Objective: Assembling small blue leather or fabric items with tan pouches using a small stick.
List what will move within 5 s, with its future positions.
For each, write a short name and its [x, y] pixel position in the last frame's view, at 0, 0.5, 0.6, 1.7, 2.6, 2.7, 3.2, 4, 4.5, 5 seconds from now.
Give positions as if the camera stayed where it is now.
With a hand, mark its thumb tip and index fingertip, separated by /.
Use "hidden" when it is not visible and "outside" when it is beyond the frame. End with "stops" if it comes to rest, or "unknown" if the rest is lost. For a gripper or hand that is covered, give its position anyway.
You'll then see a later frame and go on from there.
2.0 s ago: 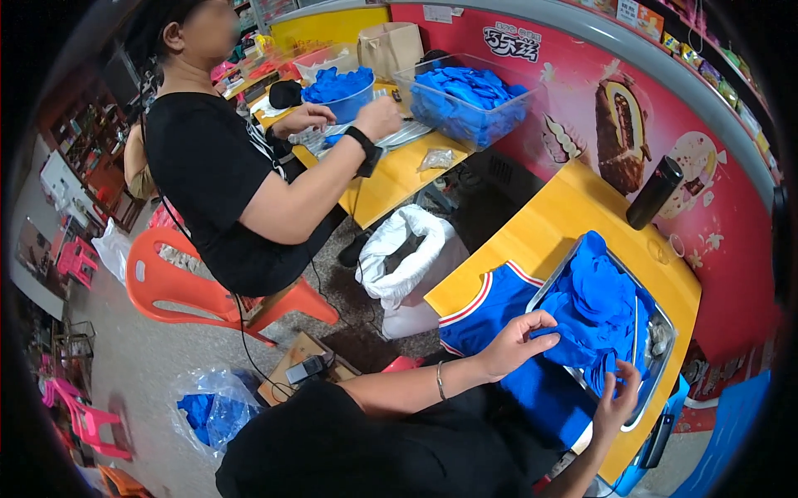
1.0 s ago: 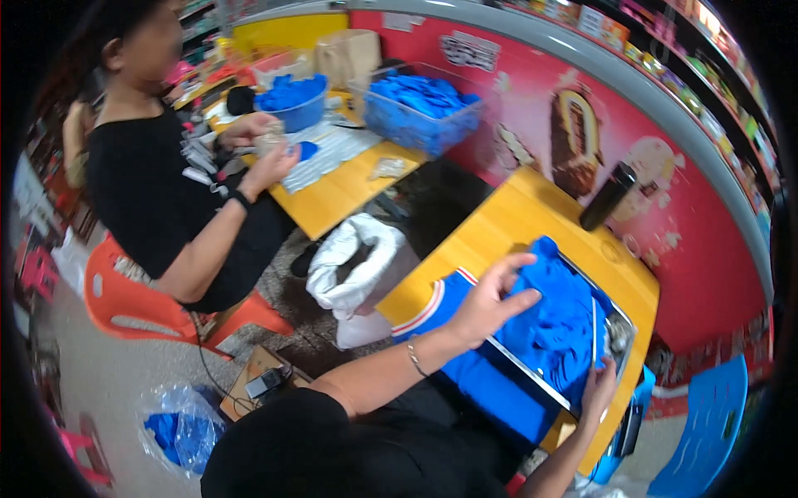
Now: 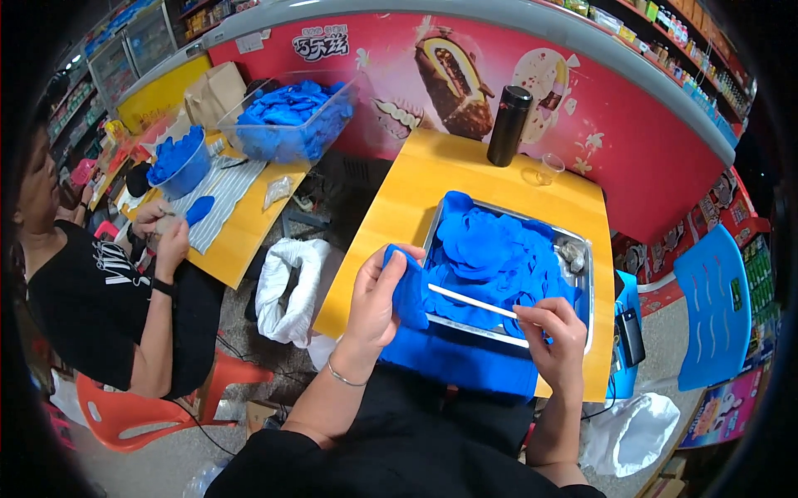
small blue fabric piece: [409, 286] [410, 286] [410, 287] [438, 298] [438, 287] [436, 286] [426, 306] [422, 300] [411, 297] [424, 319]
thin pale wooden stick: [480, 304] [490, 300] [485, 305] [483, 310] [473, 316] [471, 317] [467, 316] [459, 321] [458, 314] [470, 313]
left hand: [401, 250]/[420, 250] [398, 251]/[418, 251] [396, 252]/[417, 252] [425, 273]/[455, 254] [429, 269]/[432, 237] [428, 270]/[427, 236] [424, 273]/[438, 264] [393, 261]/[421, 250] [380, 254]/[410, 253] [435, 275]/[451, 295]
right hand: [528, 318]/[526, 306] [538, 318]/[535, 308] [537, 319]/[535, 309] [515, 320]/[516, 317] [487, 328]/[485, 319] [480, 335]/[475, 327] [488, 329]/[485, 320] [477, 337]/[470, 331] [480, 339]/[475, 331] [503, 321]/[485, 306]

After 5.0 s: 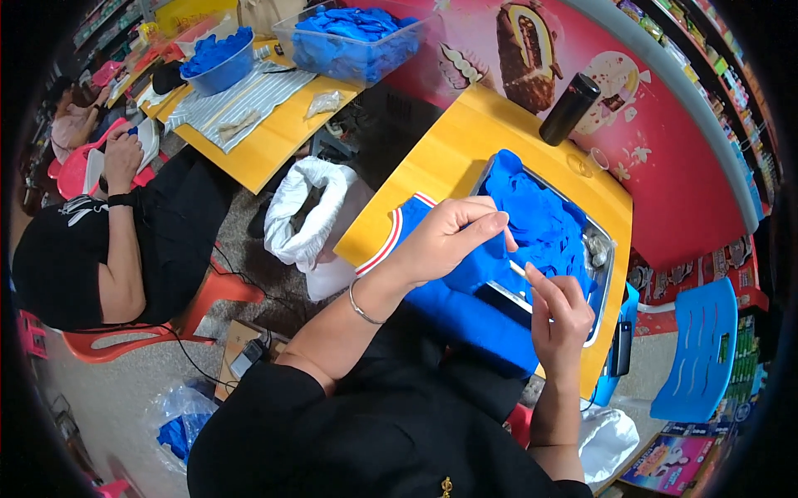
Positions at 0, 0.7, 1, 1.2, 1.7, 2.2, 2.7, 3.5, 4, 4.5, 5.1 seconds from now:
small blue fabric piece: [481, 261] [498, 270] [502, 269] [501, 269] [495, 275] [501, 263] [507, 274] [493, 258] [504, 258] [497, 284] [520, 255]
thin pale wooden stick: [517, 269] [518, 302] [516, 290] [510, 290] [513, 281] [509, 285] [515, 285] [508, 288] [516, 285] [522, 285] [529, 284]
left hand: [508, 217]/[512, 244] [503, 211]/[530, 228] [529, 254]/[529, 241] [521, 261]/[523, 245] [517, 260]/[522, 254] [520, 257]/[527, 254] [530, 268]/[536, 263] [486, 221]/[523, 213] [511, 237]/[520, 227] [494, 241]/[522, 230] [524, 249]/[532, 221]
right hand: [545, 286]/[537, 265] [520, 314]/[514, 296] [522, 305]/[517, 285] [521, 306]/[515, 284] [526, 295]/[527, 275] [515, 299]/[507, 283] [523, 298]/[519, 285] [515, 304]/[513, 289] [522, 299]/[523, 284] [515, 312]/[506, 300] [532, 297]/[532, 284]

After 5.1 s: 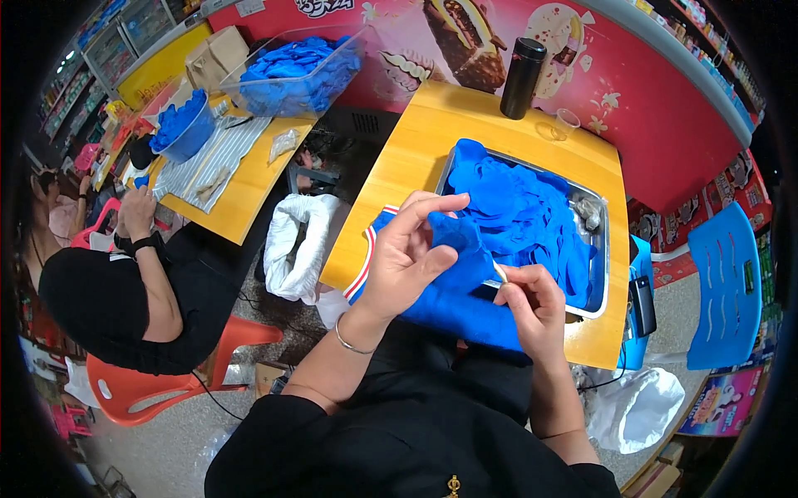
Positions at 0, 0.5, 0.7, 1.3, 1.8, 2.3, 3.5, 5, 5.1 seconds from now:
small blue fabric piece: [463, 251] [446, 272] [445, 276] [453, 294] [444, 283] [457, 292] [451, 284] [466, 296] [470, 292]
thin pale wooden stick: [500, 273] [489, 279] [489, 285] hidden hidden hidden [488, 283] hidden hidden
left hand: [461, 245]/[470, 212] [447, 243]/[448, 222] [437, 237]/[443, 217] [450, 253]/[457, 244] [427, 250]/[438, 232] [454, 261]/[455, 249] [455, 256]/[457, 235] [468, 267]/[462, 257] [472, 264]/[468, 255]
right hand: [506, 285]/[504, 272] [501, 289]/[495, 277] [497, 293]/[489, 281] [487, 309]/[473, 298] [481, 301]/[476, 286] [486, 303]/[481, 289] [491, 288]/[493, 276] [489, 299]/[489, 289] [493, 295]/[494, 284]

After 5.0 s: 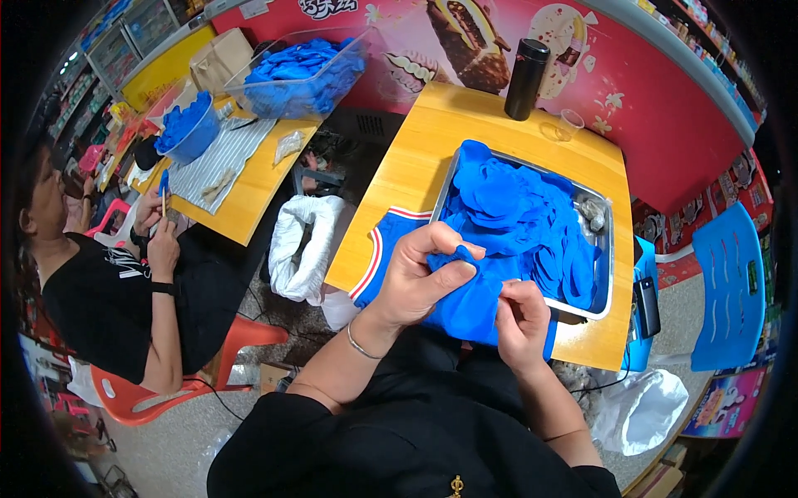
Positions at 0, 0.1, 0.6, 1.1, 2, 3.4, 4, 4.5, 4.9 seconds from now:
small blue fabric piece: [471, 294] [475, 290] [503, 281] [504, 270] [491, 281] [477, 281] [473, 284] [481, 268] [465, 268]
left hand: [473, 265]/[467, 256] [477, 262]/[473, 253] [482, 249]/[489, 243] [477, 245]/[476, 249] [460, 254]/[463, 246] [469, 255]/[469, 243] [465, 256]/[461, 248] [474, 249]/[467, 230] [470, 246]/[468, 233]
right hand: [494, 298]/[494, 287] [498, 294]/[499, 283] [519, 290]/[523, 278] [515, 277]/[524, 252] [511, 286]/[516, 261] [502, 285]/[504, 273] [501, 284]/[501, 273] [507, 278]/[510, 268] [499, 280]/[501, 271]

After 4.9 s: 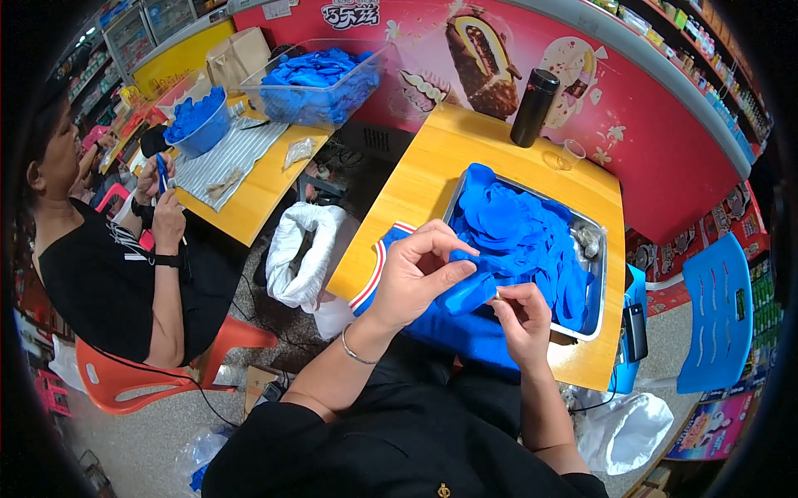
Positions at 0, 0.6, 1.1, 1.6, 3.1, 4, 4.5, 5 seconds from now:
small blue fabric piece: [469, 285] [478, 298] [476, 306] [469, 324] [486, 282] [471, 284] [479, 284] [481, 288]
thin pale wooden stick: hidden hidden hidden [499, 373] [476, 311] [477, 314] [488, 306] [489, 308]
left hand: [477, 265]/[477, 252] [486, 279]/[494, 270] [491, 289]/[498, 280] [474, 284]/[510, 282] [465, 254]/[469, 243] [468, 271]/[465, 266] [475, 276]/[479, 262] [477, 284]/[479, 274]
right hand: [498, 299]/[500, 290] [495, 307]/[496, 299] [498, 311]/[491, 310] [502, 326]/[477, 334] [478, 315]/[470, 305] [482, 318]/[479, 314] [485, 311]/[488, 306] [487, 311]/[496, 307]

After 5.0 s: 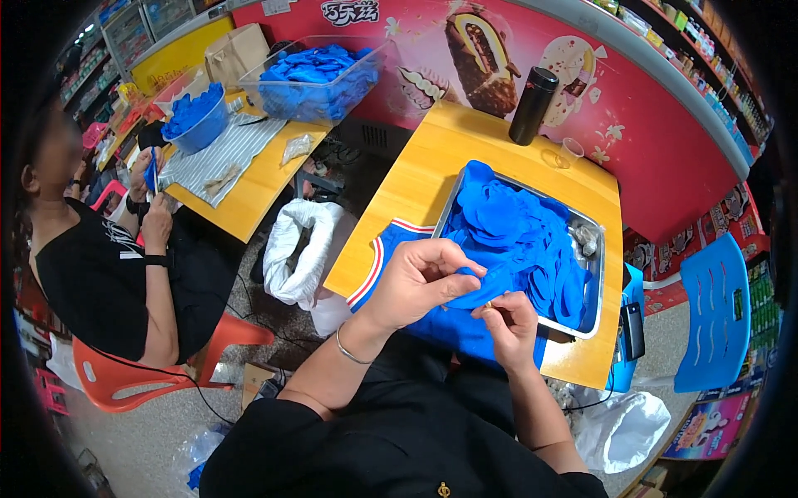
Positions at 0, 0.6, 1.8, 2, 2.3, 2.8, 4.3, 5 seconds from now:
small blue fabric piece: [480, 285] [478, 285] [480, 282] [480, 282] [480, 287] [485, 289] [474, 258] [493, 281]
thin pale wooden stick: [487, 305] [486, 305] hidden hidden hidden hidden [490, 289] [558, 281]
left hand: [477, 280]/[478, 270] [480, 278]/[478, 274] [480, 280]/[499, 260] [482, 282]/[495, 258] [477, 289]/[495, 270] [483, 288]/[495, 279] [463, 243]/[471, 234] [482, 256]/[485, 250]
right hand: [486, 308]/[495, 304] [483, 310]/[486, 304] [485, 305]/[494, 295] [485, 306]/[493, 295] [485, 308]/[494, 299] [490, 308]/[498, 304] [496, 297]/[500, 288] [546, 280]/[538, 272]

